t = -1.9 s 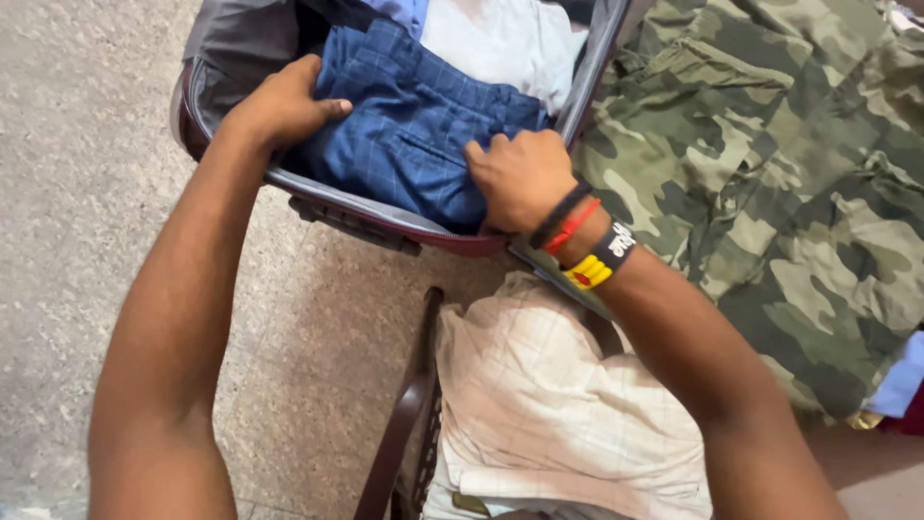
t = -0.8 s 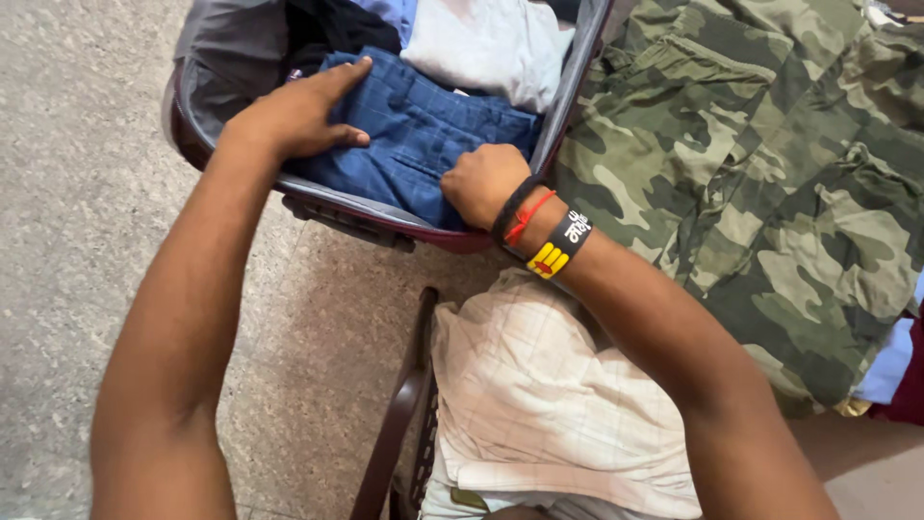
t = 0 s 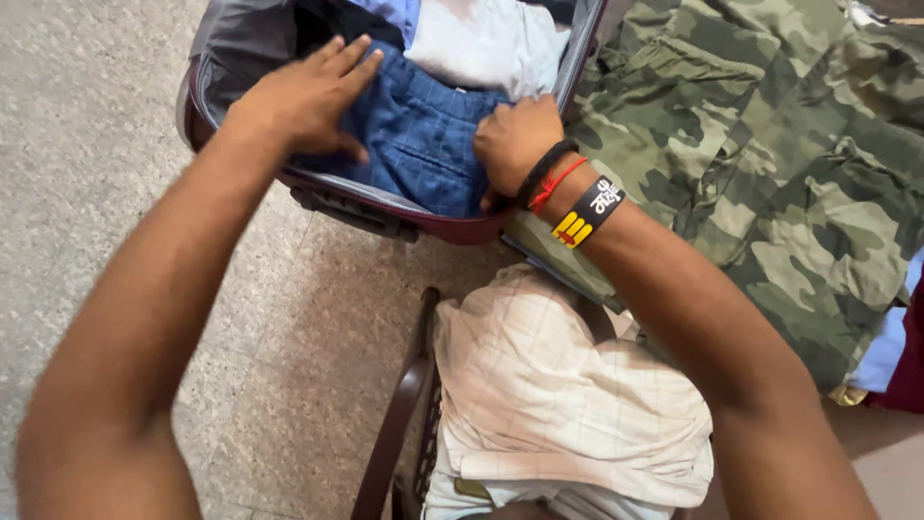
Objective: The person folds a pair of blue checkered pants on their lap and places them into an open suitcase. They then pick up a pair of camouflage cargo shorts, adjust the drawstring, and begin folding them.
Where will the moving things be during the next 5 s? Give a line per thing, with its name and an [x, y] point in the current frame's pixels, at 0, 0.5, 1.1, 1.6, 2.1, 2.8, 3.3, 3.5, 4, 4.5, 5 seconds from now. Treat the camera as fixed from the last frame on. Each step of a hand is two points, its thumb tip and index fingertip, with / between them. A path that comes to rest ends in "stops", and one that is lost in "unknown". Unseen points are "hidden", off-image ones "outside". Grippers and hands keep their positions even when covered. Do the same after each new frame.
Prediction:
blue checkered pants: [419, 133] [412, 129] [409, 130] [401, 123] [405, 115] [395, 105] stops
camouflage cargo shorts: [751, 152] [751, 152] [751, 152] [751, 152] [751, 152] [751, 152] [732, 193] [720, 194] [731, 227] [716, 231] [726, 248]
left hand: [355, 161]/[380, 54] [323, 175]/[376, 75] [341, 192]/[372, 71] [345, 178]/[357, 66] [363, 187]/[361, 60] [364, 166]/[349, 44] [551, 275]/[564, 268] [584, 271]/[628, 258] [631, 270]/[626, 229] [623, 229]/[605, 230] [587, 345]/[579, 321]
right hand: [489, 199]/[500, 150] [497, 146]/[490, 102] [486, 217]/[487, 102] [474, 187]/[474, 97] [482, 134]/[466, 92] [464, 116]/[454, 91] [648, 308]/[652, 267] [656, 331]/[669, 286] [610, 419]/[630, 410] [686, 349]/[713, 314] [665, 369]/[672, 356]

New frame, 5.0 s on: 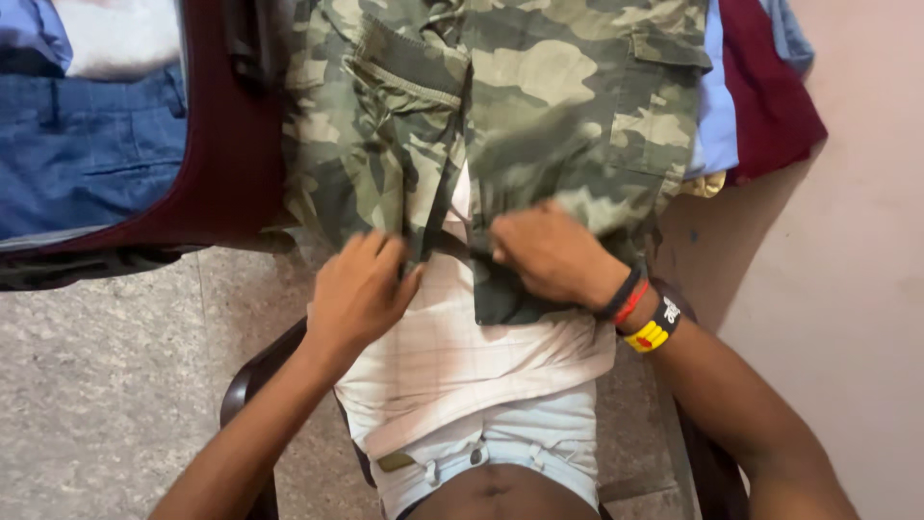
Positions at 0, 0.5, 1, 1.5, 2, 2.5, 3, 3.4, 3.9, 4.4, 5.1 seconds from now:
camouflage cargo shorts: [479, 116] [483, 121] [475, 128] [475, 130] [477, 125] [481, 122] [491, 123] [496, 118] [499, 210] [490, 217] [480, 285]
left hand: [418, 276]/[401, 259] [391, 259]/[394, 238] [379, 253]/[360, 232] [339, 230]/[289, 209] [330, 214]/[323, 205] [334, 214]/[331, 205] [332, 232]/[331, 209] [258, 312]/[275, 257] [363, 301]/[351, 273] [441, 292]/[455, 254] [449, 243]/[456, 233]
right hand: [497, 259]/[500, 244] [490, 293]/[503, 270] [500, 253]/[504, 210] [502, 231]/[524, 215] [504, 231]/[524, 213] [530, 221]/[544, 203] [633, 232]/[642, 229] [736, 254]/[756, 251] [633, 267]/[649, 221] [503, 281]/[488, 258] [479, 217]/[482, 199]

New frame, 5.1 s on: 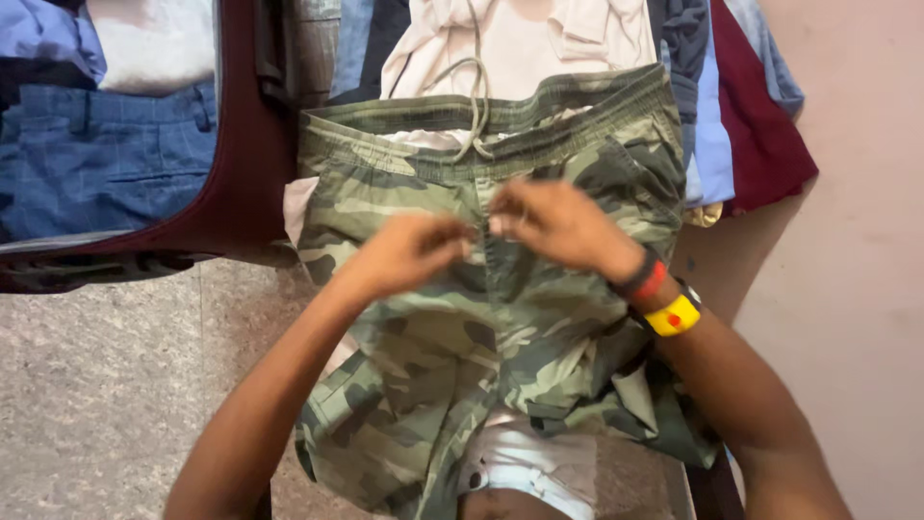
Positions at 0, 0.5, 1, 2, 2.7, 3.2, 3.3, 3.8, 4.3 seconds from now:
camouflage cargo shorts: [494, 296] [491, 271] [486, 278] [497, 296] stops
left hand: [464, 254]/[470, 243] [448, 162]/[444, 151] [442, 202]/[436, 186] [448, 241]/[448, 229] [441, 243]/[443, 228] [429, 234]/[430, 220] [425, 230]/[425, 217] [418, 220]/[414, 197] [371, 204]/[364, 206]
right hand: [494, 229]/[498, 211] [477, 153]/[478, 141] [458, 192]/[453, 181] [456, 261]/[457, 246] [461, 245]/[460, 235] [468, 237]/[455, 226] [473, 232]/[454, 221] [507, 205]/[488, 202] [573, 150]/[564, 145]

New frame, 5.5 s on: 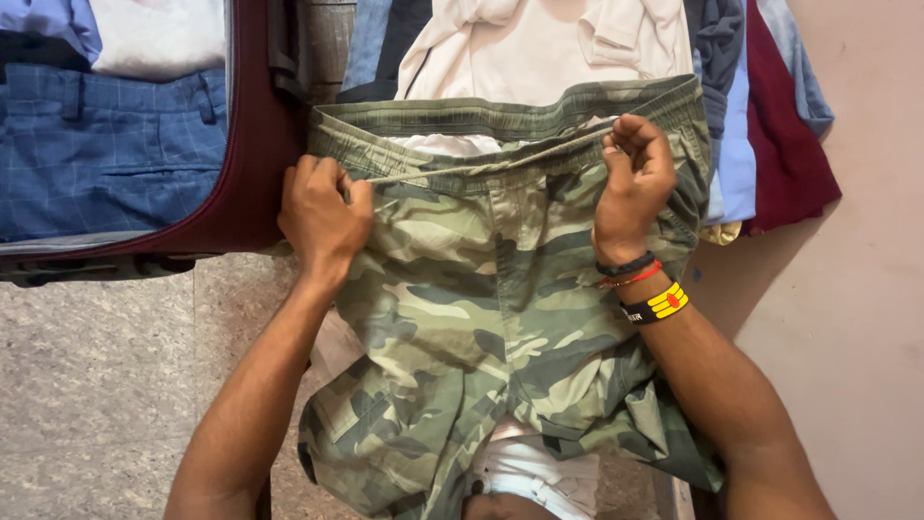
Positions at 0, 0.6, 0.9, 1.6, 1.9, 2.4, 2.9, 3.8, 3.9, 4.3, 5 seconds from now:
left hand: [353, 183]/[343, 195] [448, 226]/[421, 228] [461, 242]/[451, 203] [475, 267]/[474, 238] [471, 243]/[454, 210] [445, 203]/[454, 205] [473, 229]/[476, 211] [465, 234]/[467, 211] [467, 233]/[469, 211] [444, 211]/[448, 193] [425, 201]/[419, 191]
right hand: [610, 145]/[622, 121] [525, 189]/[538, 167] [515, 192]/[529, 188] [484, 250]/[470, 211] [478, 259]/[467, 217] [494, 239]/[479, 227] [503, 223]/[505, 211] [482, 233]/[489, 217] [489, 223]/[491, 208] [511, 207]/[497, 177] [517, 195]/[523, 168]

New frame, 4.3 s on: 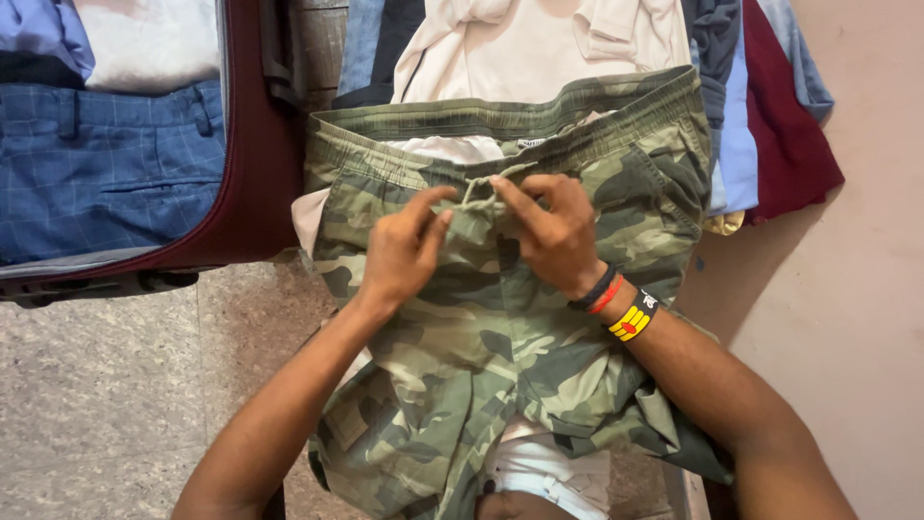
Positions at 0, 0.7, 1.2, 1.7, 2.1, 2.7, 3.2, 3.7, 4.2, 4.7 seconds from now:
camouflage cargo shorts: [508, 298] [509, 301] [511, 302] [512, 300] [513, 301] [511, 300] [512, 301] [513, 306] [517, 314] [516, 315]
left hand: [447, 215]/[450, 196] [427, 205]/[420, 195] [483, 173]/[475, 147] [475, 177]/[465, 162] [470, 189]/[454, 180] [448, 172]/[436, 175] [440, 172]/[426, 173] [450, 179]/[431, 173] [494, 194]/[483, 216] [471, 185]/[461, 194]
right hand: [514, 209]/[499, 180] [520, 196]/[525, 169] [506, 201]/[513, 191] [509, 197]/[514, 185] [515, 192]/[517, 185] [530, 186]/[529, 187] [540, 184]/[540, 188] [538, 182]/[548, 183] [494, 247]/[497, 230] [455, 307]/[438, 267]

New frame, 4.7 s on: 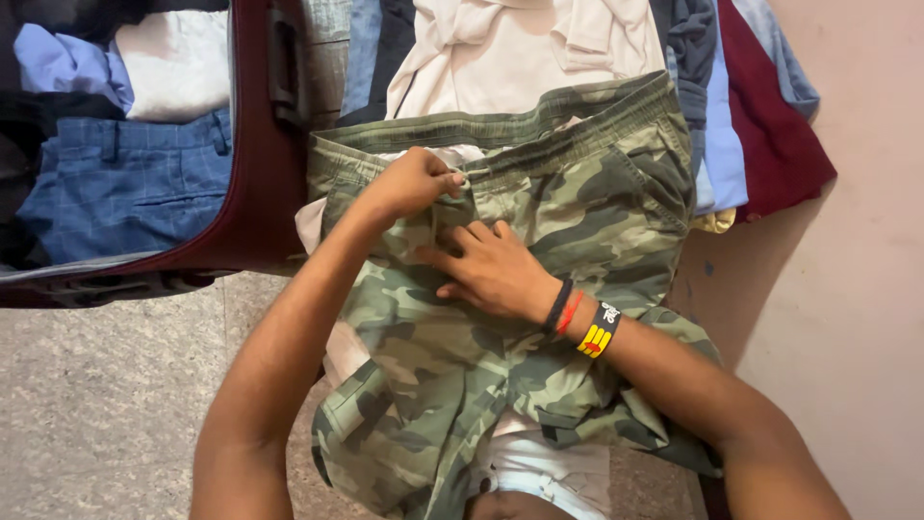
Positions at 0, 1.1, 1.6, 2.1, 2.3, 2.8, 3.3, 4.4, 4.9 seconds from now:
camouflage cargo shorts: [505, 300] [495, 280] stops
left hand: [459, 182]/[451, 192] [447, 191]/[432, 195] [459, 205]/[449, 200] [456, 213]/[448, 213] [457, 215]/[446, 214] [456, 209]/[457, 198] [432, 194]/[436, 190] [443, 178]/[438, 180] [447, 185]/[449, 177]
right hand: [444, 293]/[425, 255] [467, 224]/[446, 166] [465, 213]/[446, 170] [465, 204]/[448, 187] [463, 207]/[451, 194] [464, 207]/[471, 192] [480, 185]/[488, 180] stops

